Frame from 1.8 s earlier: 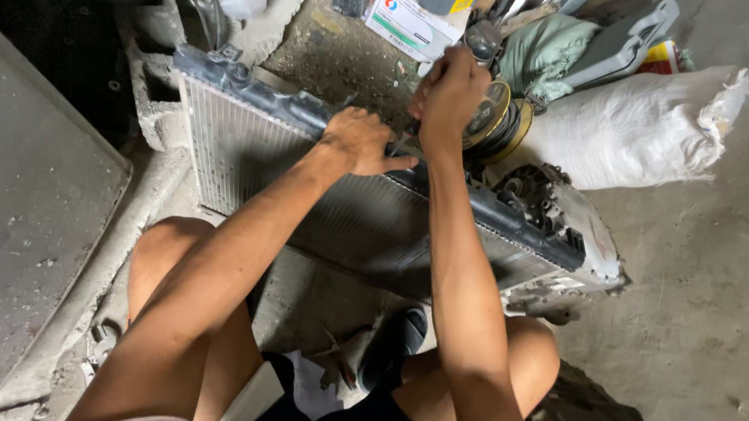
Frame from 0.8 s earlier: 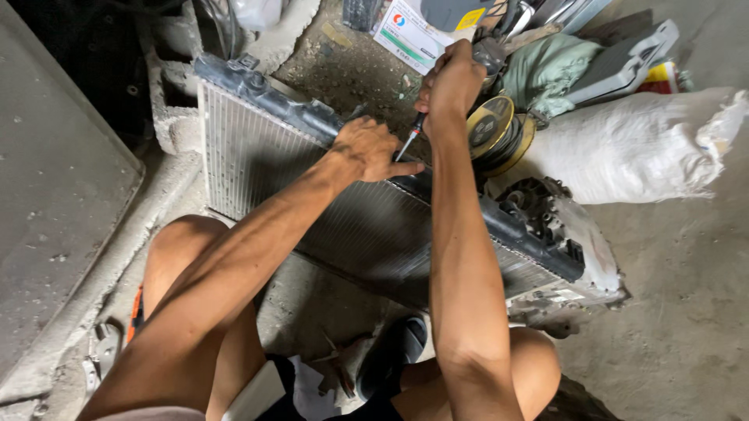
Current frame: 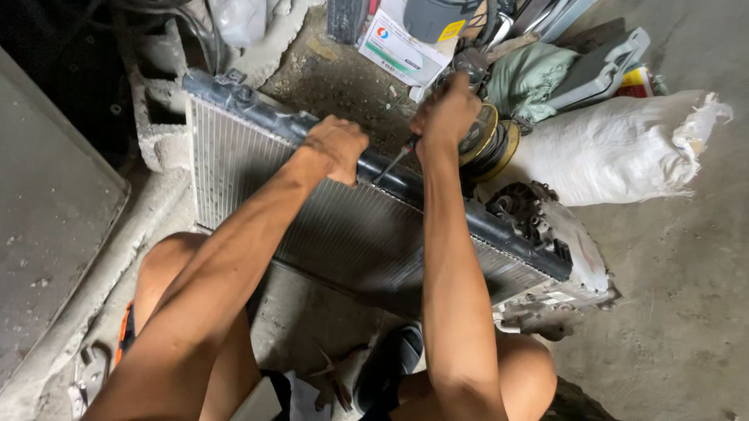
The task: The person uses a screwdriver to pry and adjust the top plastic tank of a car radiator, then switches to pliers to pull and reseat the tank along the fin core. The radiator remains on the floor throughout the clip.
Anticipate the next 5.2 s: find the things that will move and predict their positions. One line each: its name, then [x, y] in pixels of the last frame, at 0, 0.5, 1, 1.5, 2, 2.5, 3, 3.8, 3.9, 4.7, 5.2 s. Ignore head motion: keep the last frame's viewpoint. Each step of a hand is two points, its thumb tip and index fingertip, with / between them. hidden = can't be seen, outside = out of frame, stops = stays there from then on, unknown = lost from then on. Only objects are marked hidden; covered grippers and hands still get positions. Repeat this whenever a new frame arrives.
car radiator with black plastic tank: [360, 220] [362, 227] [365, 230] [367, 232] [367, 233] [366, 230] [365, 229] [359, 234] [365, 239] [362, 236] [361, 231]
screwdriver with black and red handle: [410, 144] [409, 143] [414, 167] [407, 181] [397, 191] [394, 166] [397, 155] [408, 157] [404, 167] [391, 174] [399, 159]
left hand: [351, 188]/[353, 156] [351, 195]/[348, 165] [346, 202]/[347, 164] [376, 209]/[343, 167] [367, 202]/[339, 167] [373, 200]/[341, 171] [377, 195]/[346, 164] [378, 195]/[340, 182] [377, 184]/[337, 171] [382, 202]/[342, 172] [387, 193]/[349, 171]
right hand: [459, 70]/[446, 98] [447, 69]/[438, 86] [469, 111]/[448, 134] [419, 137]/[411, 170] [397, 160]/[389, 186] [437, 108]/[421, 135] [444, 92]/[426, 107] [450, 93]/[446, 114] [462, 92]/[444, 89] [429, 115]/[413, 147] [443, 84]/[424, 111]

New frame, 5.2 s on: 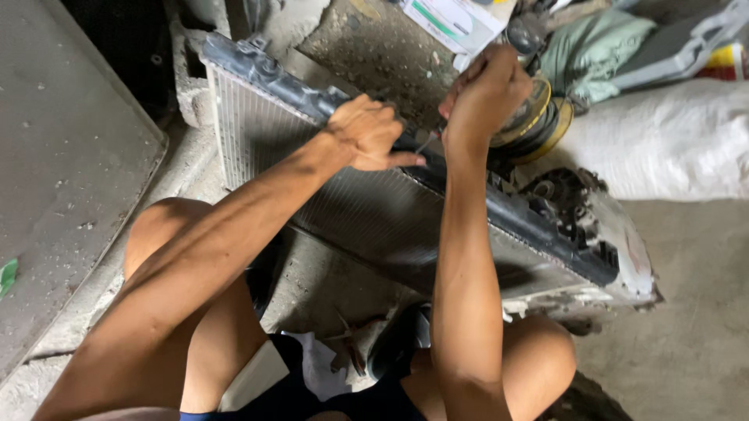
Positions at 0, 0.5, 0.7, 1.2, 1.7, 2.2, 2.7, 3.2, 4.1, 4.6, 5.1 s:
screwdriver with black and red handle: [440, 131] [437, 122] [429, 120] [433, 116] [445, 120] [434, 135] [437, 136] [422, 119] [436, 126] [431, 119] [431, 114]
left hand: [422, 167]/[383, 140] [419, 158]/[381, 133] [414, 160]/[376, 133] [423, 159]/[386, 122] [431, 163]/[386, 135] [424, 166]/[381, 138] [424, 166]/[379, 140] [415, 158]/[386, 134] stops
right hand: [502, 47]/[476, 77] [489, 34]/[464, 70] [486, 35]/[452, 77] [490, 26]/[465, 59] [494, 35]/[481, 67] [474, 57]/[451, 76] [479, 58]/[456, 88] [458, 14]/[439, 44] [487, 35]/[469, 74] [479, 19]/[460, 54] [475, 16]/[459, 46]

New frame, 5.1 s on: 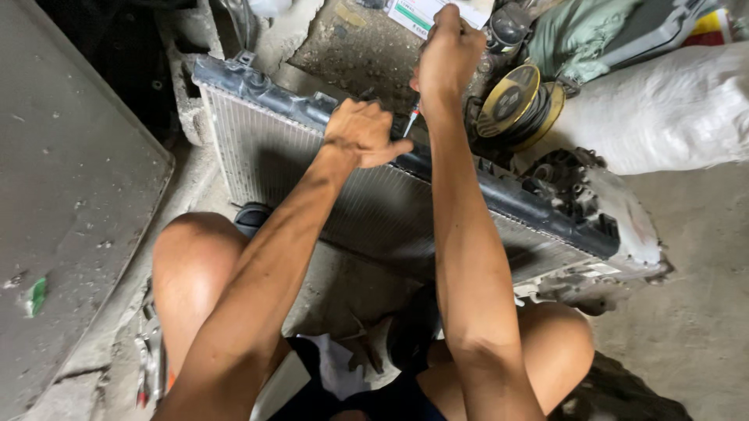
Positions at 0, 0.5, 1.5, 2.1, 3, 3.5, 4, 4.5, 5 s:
screwdriver with black and red handle: [417, 109] [423, 74] [424, 134] [420, 125] [424, 115] [418, 129] [413, 115] [416, 111] [410, 121]
left hand: [410, 147]/[379, 128] [419, 146]/[376, 139] [410, 166]/[370, 133] [407, 159]/[371, 127] [412, 152]/[370, 133] [402, 164]/[364, 134] [400, 152]/[367, 127] [401, 150]/[363, 133] [398, 157]/[366, 131]
right hand: [448, 11]/[436, 41] outside/[437, 10] [449, 61]/[434, 88] [456, 43]/[440, 76] [461, 28]/[449, 61] [465, 60]/[444, 97] [452, 34]/[435, 68] [457, 33]/[441, 67] [444, 49]/[428, 74]

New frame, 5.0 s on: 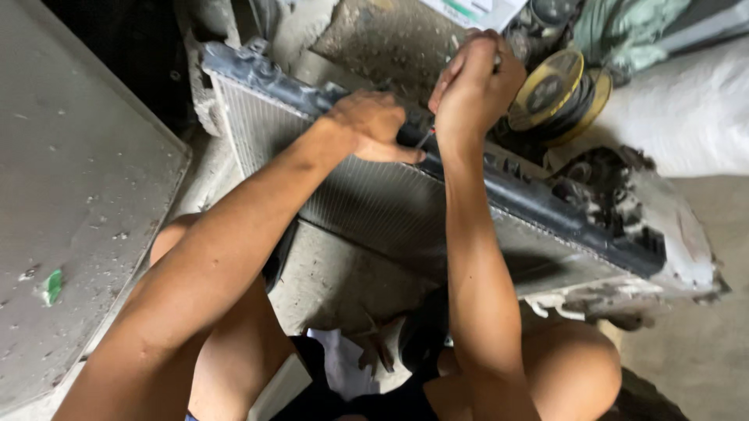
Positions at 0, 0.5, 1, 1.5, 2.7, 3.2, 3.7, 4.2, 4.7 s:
screwdriver with black and red handle: [435, 126] [431, 159] [458, 186] [450, 155] [439, 125] [436, 116] [441, 120] [446, 128] [451, 157]
left hand: [420, 164]/[385, 132] [377, 150]/[380, 140] [376, 148]/[382, 139] [412, 179]/[385, 137] [411, 165]/[387, 127] [416, 157]/[391, 124] [422, 171]/[387, 162] [421, 159]/[389, 121] [420, 167]/[396, 118]
right hand: [482, 38]/[459, 69] [466, 128]/[457, 153] [499, 152]/[472, 174] [508, 108]/[477, 142] [504, 55]/[472, 92] [507, 27]/[478, 64] [507, 19]/[479, 61] [517, 60]/[467, 98] [514, 118]/[468, 154]

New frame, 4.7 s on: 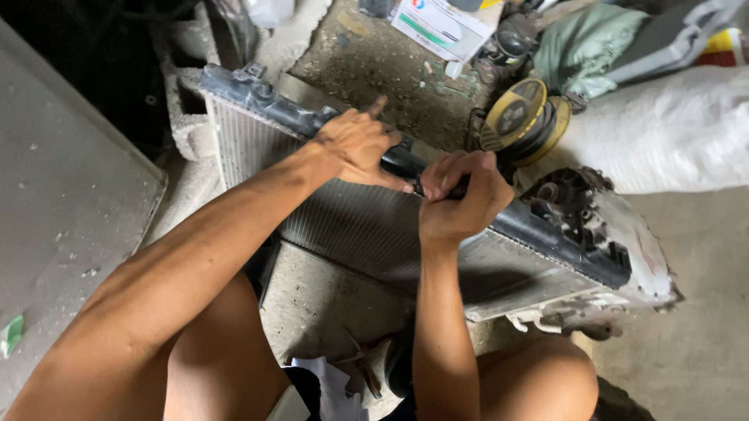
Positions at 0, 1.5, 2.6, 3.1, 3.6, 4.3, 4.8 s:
car radiator with black plastic tank: [393, 219] [386, 222] [385, 226] [380, 222] [375, 214] stops
screwdriver with black and red handle: [439, 189] [427, 120] [418, 166] [414, 139] [416, 131] [415, 126] [411, 120]
left hand: [405, 192]/[380, 146] [410, 179]/[375, 168] [408, 188]/[378, 146] [412, 175]/[373, 149] [413, 172]/[373, 148] [419, 169]/[375, 147] [418, 165]/[376, 139]
right hand: [491, 158]/[453, 186] [485, 22]/[454, 55] [483, 109]/[455, 137] [466, 52]/[444, 84] [470, 38]/[448, 76] [461, 35]/[446, 70] [456, 22]/[438, 61]

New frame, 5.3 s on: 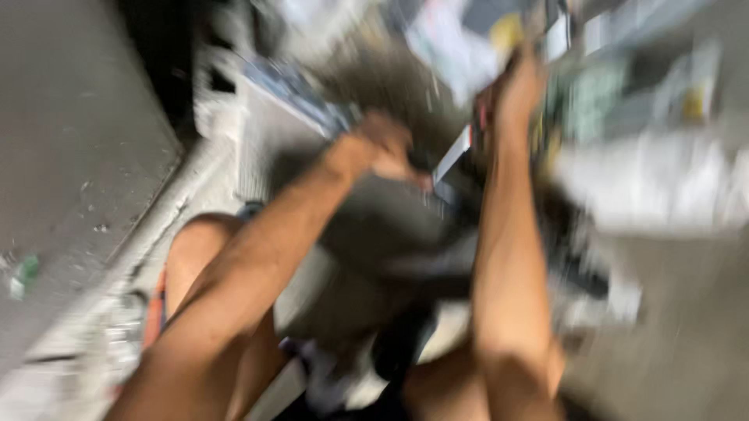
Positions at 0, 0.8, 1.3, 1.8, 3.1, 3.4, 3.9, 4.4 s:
car radiator with black plastic tank: [398, 225] [402, 220] [416, 210] [415, 219] [413, 227] [414, 225] [420, 219] [420, 219]
screwdriver with black and red handle: [473, 129] [484, 223] [423, 288] [417, 294] [345, 310] [345, 310] [345, 310] hidden
long-nose pliers with orange handles: [348, 356] [348, 356] [348, 356] hidden [344, 354] [317, 334] [406, 259] [390, 239]
left hand: [434, 194]/[397, 160] [393, 171]/[399, 148] [383, 171]/[400, 130] [383, 179]/[398, 141] [357, 173]/[372, 136] [360, 177]/[376, 135] [396, 293]/[439, 244] [390, 211]/[409, 210]
right hand: [525, 45]/[510, 68] [469, 219]/[459, 225] [419, 293]/[426, 296] [412, 301]/[421, 300] [341, 335]/[345, 326] [298, 341]/[314, 331] [421, 239]/[390, 223] [366, 253]/[358, 247]

